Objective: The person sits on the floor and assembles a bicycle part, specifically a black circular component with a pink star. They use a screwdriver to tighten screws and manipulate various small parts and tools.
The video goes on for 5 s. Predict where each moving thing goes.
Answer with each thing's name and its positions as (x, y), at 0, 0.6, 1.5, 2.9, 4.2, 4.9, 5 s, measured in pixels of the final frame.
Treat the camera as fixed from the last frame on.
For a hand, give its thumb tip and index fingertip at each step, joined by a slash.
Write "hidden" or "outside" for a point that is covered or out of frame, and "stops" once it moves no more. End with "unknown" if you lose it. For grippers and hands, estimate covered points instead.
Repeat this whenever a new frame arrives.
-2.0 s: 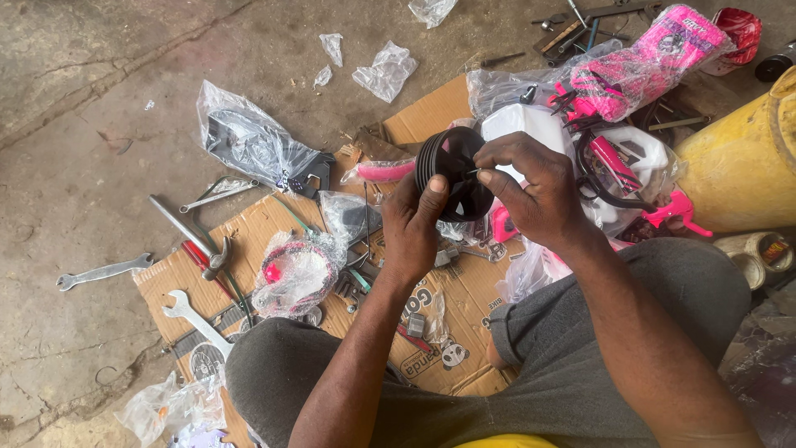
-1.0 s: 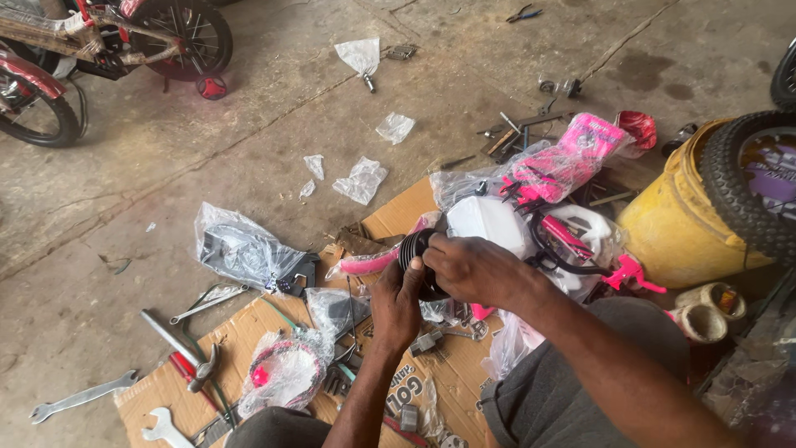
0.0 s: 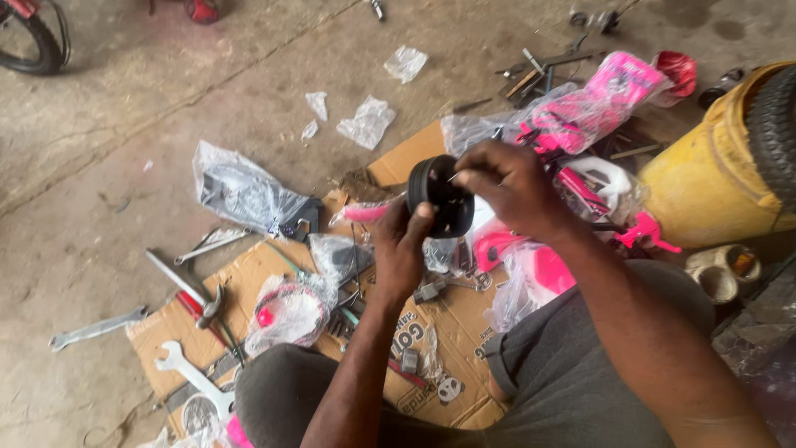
black training wheel with bracket: (440, 197) (457, 224) (448, 210) (449, 210) (478, 204) (452, 215) (449, 207)
small metal pin: (453, 178) (470, 161) (474, 165) (457, 198) hidden hidden (457, 127)
left hand: (425, 206)/(430, 199) (406, 202)/(438, 216) (387, 188)/(420, 186) (390, 188)/(428, 192) (494, 254)/(450, 179) (435, 222)/(451, 210) (436, 219)/(450, 208)
right hand: (464, 179)/(464, 172) (484, 163)/(484, 161) (481, 166)/(481, 165) (471, 197)/(471, 189) (482, 140)/(482, 136) (451, 149)/(457, 144) (469, 132)/(472, 130)

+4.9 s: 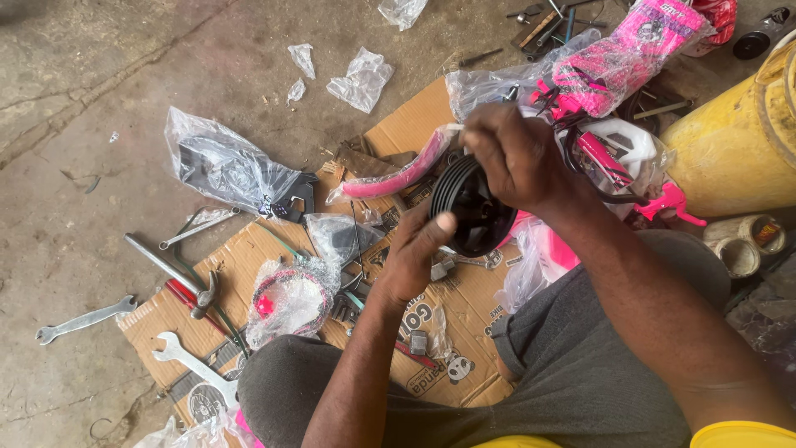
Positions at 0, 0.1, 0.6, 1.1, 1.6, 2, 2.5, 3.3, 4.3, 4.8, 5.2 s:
black training wheel with bracket: (474, 207) (469, 196) (481, 189) (484, 182) (481, 187) (469, 187) (475, 187) (476, 188) (450, 181) (416, 197) (414, 215)
small metal pin: hidden (480, 103) (493, 116) (511, 178) (505, 180) (497, 184) (493, 185) (501, 188) hidden hidden hidden
left hand: (456, 217)/(468, 196) (456, 213)/(468, 194) (500, 248)/(479, 191) (499, 239)/(483, 194) (493, 228)/(480, 195) (503, 232)/(484, 204) (489, 220)/(483, 210) (502, 229)/(487, 201) (482, 211)/(457, 188) (431, 207)/(429, 205) (407, 227)/(402, 207)
right hand: (474, 130)/(481, 126) (494, 109)/(497, 106) (510, 118)/(511, 116) (531, 179)/(530, 167) (516, 183)/(513, 166) (510, 187)/(509, 172) (507, 188)/(507, 177) (509, 196)/(510, 182) (478, 191)/(476, 186) (441, 204)/(443, 196) (438, 231)/(441, 223)

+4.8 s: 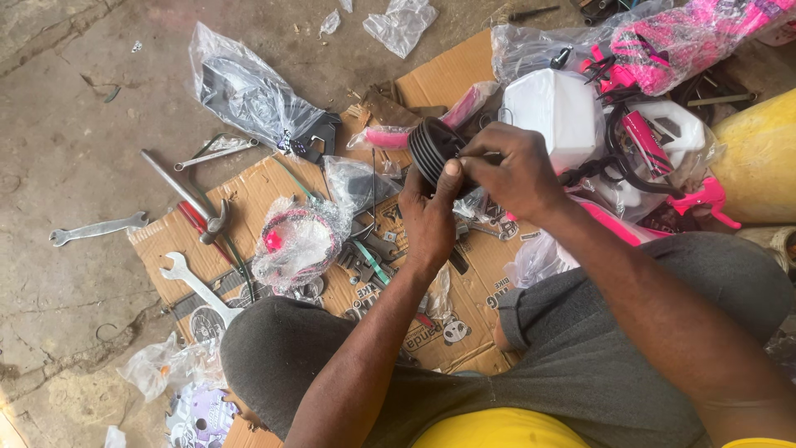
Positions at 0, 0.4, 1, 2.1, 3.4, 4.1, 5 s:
black training wheel with bracket: (438, 153) (433, 171) (430, 168) (445, 174) (430, 181) (429, 165) (407, 163)
left hand: (452, 165)/(449, 165) (424, 182)/(422, 162) (426, 190)/(419, 154) (425, 192)/(419, 140) (380, 162)/(416, 156) (378, 168)/(424, 150) (394, 148)/(415, 156)
right hand: (462, 164)/(466, 156) (456, 191)/(460, 183) (450, 183)/(454, 169) (472, 145)/(460, 131) (443, 140)/(426, 147) (460, 126)/(444, 133) (442, 173)/(420, 157)

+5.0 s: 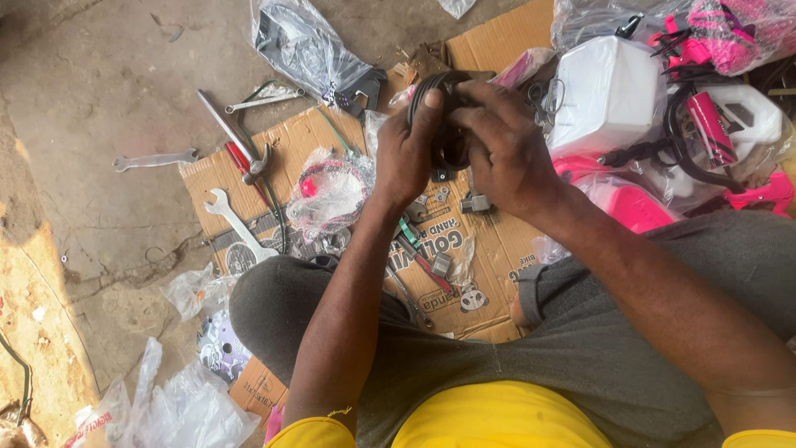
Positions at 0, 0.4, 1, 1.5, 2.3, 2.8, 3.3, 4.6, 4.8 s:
black training wheel with bracket: (442, 118) (427, 113) (362, 134) (186, 198) (242, 213) (312, 158) (402, 138) (399, 131) (402, 131)
red-handled screwdriver: (246, 172) (246, 172) (246, 172) (246, 172) (270, 167) (420, 99) (513, 158) (486, 170) (486, 183)
left hand: (430, 100)/(451, 115) (410, 94)/(432, 117) (327, 133)/(366, 128) (155, 242)/(178, 200) (200, 250)/(222, 213) (286, 172)/(302, 144) (392, 148)/(396, 119) (398, 146)/(397, 130) (401, 149)/(393, 124)
right hand: (475, 132)/(455, 112) (463, 136)/(437, 113) (402, 145)/(386, 126) (276, 206)/(280, 203) (275, 193)/(278, 188) (378, 121)/(375, 113) (458, 161)/(457, 144) (433, 164)/(432, 148) (430, 163)/(433, 157)

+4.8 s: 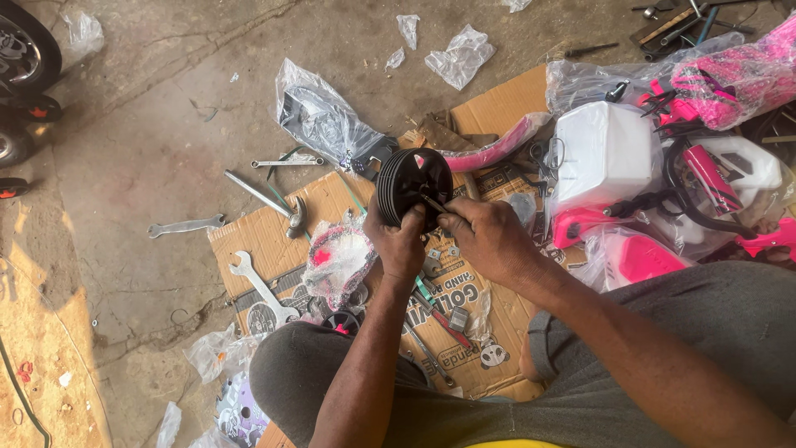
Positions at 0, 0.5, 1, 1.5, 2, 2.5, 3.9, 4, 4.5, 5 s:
black training wheel with bracket: (415, 190) (422, 199) (426, 199) (413, 198) (417, 197) (438, 211) (484, 271) (490, 266) (479, 256) (463, 251)
red-handled screwdriver: (498, 236) (525, 221) (537, 211) (523, 225) (511, 231) (529, 174) (508, 170) (513, 165) (508, 158) (558, 146)
left hand: (415, 207)/(407, 184) (415, 215)/(408, 185) (424, 221)/(414, 185) (417, 216)/(399, 187) (413, 210)/(404, 187) (413, 217)/(437, 182) (456, 274)/(493, 245) (460, 272)/(493, 242) (456, 262)/(481, 227) (463, 247)/(466, 231)
right hand: (443, 219)/(445, 213) (460, 222)/(459, 206) (464, 224)/(466, 211) (466, 220)/(459, 211) (446, 218)/(453, 213) (557, 115)/(541, 112) (532, 115)/(522, 117) (546, 103)/(534, 105) (534, 111)/(521, 102) (589, 98)/(582, 84)

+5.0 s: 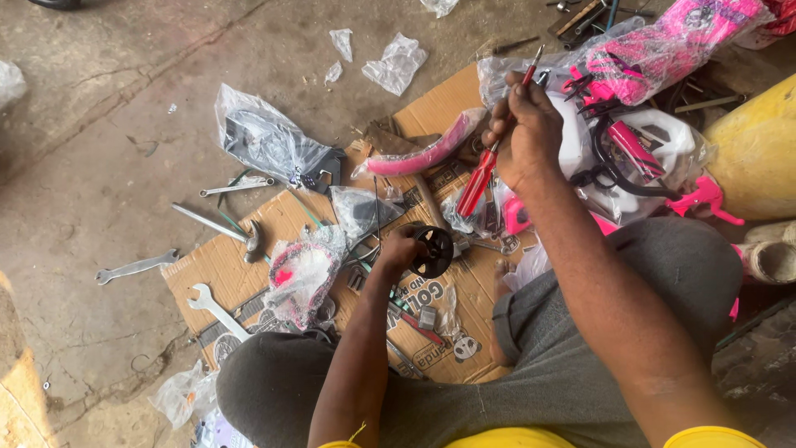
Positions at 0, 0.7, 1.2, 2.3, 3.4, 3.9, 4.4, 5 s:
black training wheel with bracket: (429, 251) (422, 247) hidden (418, 236) stops
red-handled screwdriver: (498, 137) (484, 154) (488, 150) (462, 162) (438, 183) (438, 185) (443, 144) (432, 135)
left hand: (427, 247)/(429, 231) (418, 239)/(405, 228) (480, 186)/(480, 190) (412, 210)/(403, 185) (409, 230)/(401, 204) (415, 229)/(412, 221) (430, 185)/(432, 191) (425, 177)/(429, 186)
right hand: (516, 88)/(508, 76) (506, 105)/(491, 108) (519, 78)/(502, 80) (437, 179)/(424, 167) (474, 169)/(474, 152) (453, 133)/(450, 117) (490, 51)/(479, 63) (462, 59)/(459, 52)

